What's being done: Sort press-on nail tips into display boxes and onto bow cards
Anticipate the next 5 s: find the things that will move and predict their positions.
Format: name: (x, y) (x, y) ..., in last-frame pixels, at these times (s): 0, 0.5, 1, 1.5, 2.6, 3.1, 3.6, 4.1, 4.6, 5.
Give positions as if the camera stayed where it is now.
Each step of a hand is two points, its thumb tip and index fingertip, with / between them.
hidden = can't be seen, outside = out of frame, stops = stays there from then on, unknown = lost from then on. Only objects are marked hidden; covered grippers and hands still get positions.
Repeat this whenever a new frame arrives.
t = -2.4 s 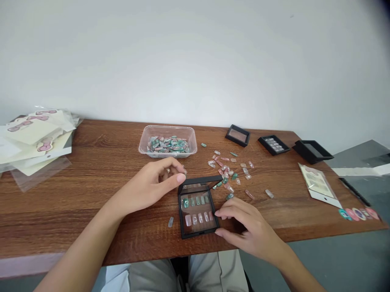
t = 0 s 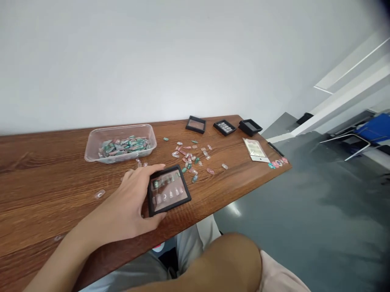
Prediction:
black display box filled with nail tips: (169, 190) (171, 183) (172, 188) (200, 158) (229, 122) stops
black hinged display box with clear panes: (251, 126) (251, 126) (251, 126) (251, 126) (251, 126) (251, 124) (257, 120) (199, 138) (138, 152) (160, 164)
left hand: (161, 208)/(165, 168) (161, 205)/(163, 164) (163, 210)/(169, 167) (163, 196)/(159, 159) (162, 189)/(165, 161) unknown

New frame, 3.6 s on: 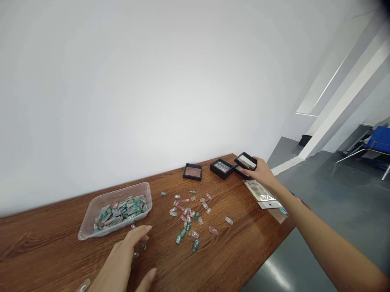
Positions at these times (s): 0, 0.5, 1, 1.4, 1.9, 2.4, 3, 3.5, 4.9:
black hinged display box with clear panes: (246, 161) (186, 200) (125, 226) (147, 237) (156, 233) (156, 239) (154, 239) (153, 239) (151, 217)
left hand: (150, 268)/(152, 226) (152, 243)/(147, 208) (108, 222)/(132, 202) (134, 219)/(158, 210) (153, 252)/(140, 206) (162, 249)/(138, 209) (160, 247)/(139, 210) (159, 244)/(140, 208) (122, 245)/(121, 200)
right hand: (240, 167)/(251, 157) (186, 238)/(183, 177) (154, 271)/(154, 197) (153, 258)/(153, 203) (158, 251)/(159, 201) (159, 257)/(156, 207) (156, 250)/(158, 215) (154, 247)/(159, 218) (176, 200)/(164, 204)

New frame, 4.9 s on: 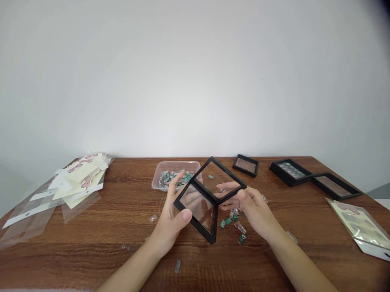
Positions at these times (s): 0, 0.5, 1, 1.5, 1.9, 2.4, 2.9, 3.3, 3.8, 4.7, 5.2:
black hinged display box with clear panes: (208, 196) (208, 194) (209, 216) (206, 235) (204, 237) (205, 238) (204, 238) (204, 238) (203, 238) (200, 239) (201, 242)
green press-on nail tip: hidden hidden hidden hidden (223, 224) (223, 222) (221, 222) (219, 221) (220, 217) (194, 236) (193, 237)
left hand: (188, 209)/(182, 171) (191, 219)/(183, 173) (178, 185)/(182, 178) (193, 193)/(194, 197) (196, 197)/(198, 198) (193, 198)/(200, 197) (194, 199)/(200, 198) (194, 199)/(201, 197) (194, 199)/(203, 200) stops
right hand: (238, 191)/(218, 188) (230, 185)/(220, 180) (227, 197)/(219, 193) (218, 210)/(213, 213) (223, 211)/(221, 210) (224, 223)/(226, 219) (221, 216)/(226, 218) (224, 219)/(224, 222) (222, 217)/(224, 218) (200, 236)/(199, 237) (198, 239)/(198, 238)

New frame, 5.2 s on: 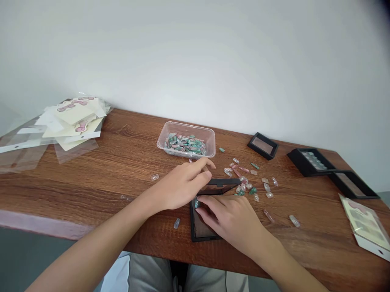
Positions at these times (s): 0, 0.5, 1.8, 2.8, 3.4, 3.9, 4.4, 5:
black hinged display box with clear panes: (209, 210) (212, 211) (215, 211) (209, 208) (208, 208) (209, 208) (216, 211) (219, 213)
green press-on nail tip: hidden (238, 198) (231, 197) (206, 226) (199, 226) stops
right hand: (202, 205)/(201, 204) (248, 194)/(245, 199) (237, 199)/(232, 194) (212, 225)/(210, 226) (202, 225)/(201, 223) (201, 228)/(200, 225) (244, 221)/(240, 228) (253, 188)/(255, 188)

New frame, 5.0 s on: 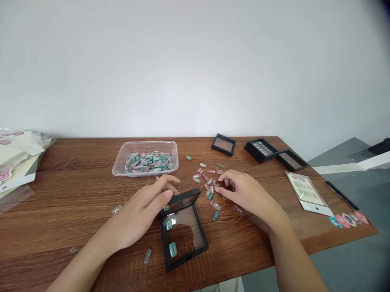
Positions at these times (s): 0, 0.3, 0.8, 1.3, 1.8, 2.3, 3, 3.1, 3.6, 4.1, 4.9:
small pale pink press-on nail tip: (217, 187) (216, 187) (215, 191) (214, 192) (214, 195) (218, 187) (213, 193) (212, 194) (211, 190) (187, 215) (184, 216)
right hand: (219, 187)/(222, 187) (221, 187)/(220, 189) (217, 191)/(222, 194) (221, 192)/(214, 192) (216, 196)/(216, 195) (221, 189)/(222, 192) (216, 194)/(216, 196) (216, 194)/(215, 196) (214, 190)/(213, 192) (195, 214)/(192, 214) (193, 216)/(190, 214)

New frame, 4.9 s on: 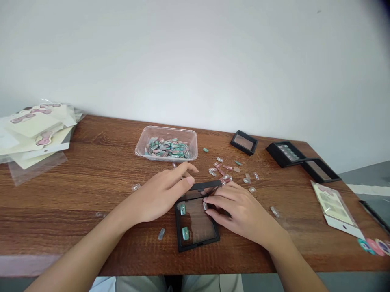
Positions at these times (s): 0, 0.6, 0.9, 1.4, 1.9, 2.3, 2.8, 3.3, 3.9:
right hand: (208, 208)/(204, 205) (223, 187)/(220, 183) (223, 188)/(225, 192) (221, 193)/(225, 194) (221, 196)/(224, 198) (219, 199)/(222, 201) (211, 209)/(210, 206) (211, 209)/(210, 210) (216, 206)/(217, 206)

